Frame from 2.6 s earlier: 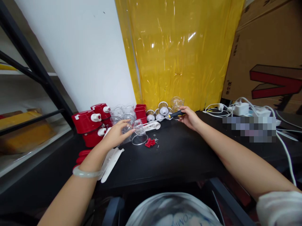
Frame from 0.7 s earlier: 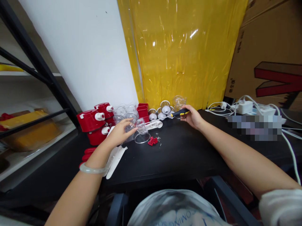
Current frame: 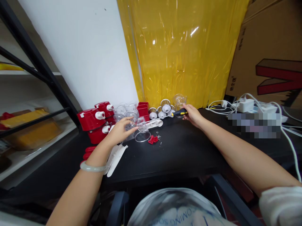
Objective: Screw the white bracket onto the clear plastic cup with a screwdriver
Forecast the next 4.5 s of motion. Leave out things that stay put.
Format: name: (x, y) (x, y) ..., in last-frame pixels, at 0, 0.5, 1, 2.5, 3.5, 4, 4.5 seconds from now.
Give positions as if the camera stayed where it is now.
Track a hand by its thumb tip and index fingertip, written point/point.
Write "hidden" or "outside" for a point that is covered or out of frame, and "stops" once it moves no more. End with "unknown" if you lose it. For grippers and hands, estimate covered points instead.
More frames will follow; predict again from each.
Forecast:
right hand: (181, 103)/(183, 109) (182, 104)/(183, 109) (180, 105)/(183, 109) (182, 107)/(184, 107) (180, 106)/(182, 109) (181, 107)/(184, 107) (182, 112)/(183, 106)

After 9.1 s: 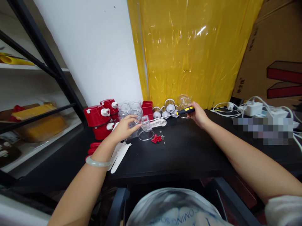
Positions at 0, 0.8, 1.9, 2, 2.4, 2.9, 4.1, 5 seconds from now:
right hand: (190, 101)/(189, 107) (187, 105)/(189, 109) (191, 104)/(189, 107) (193, 101)/(189, 108) (188, 108)/(189, 106) (187, 104)/(189, 109) (186, 107)/(189, 106) (186, 104)/(188, 109)

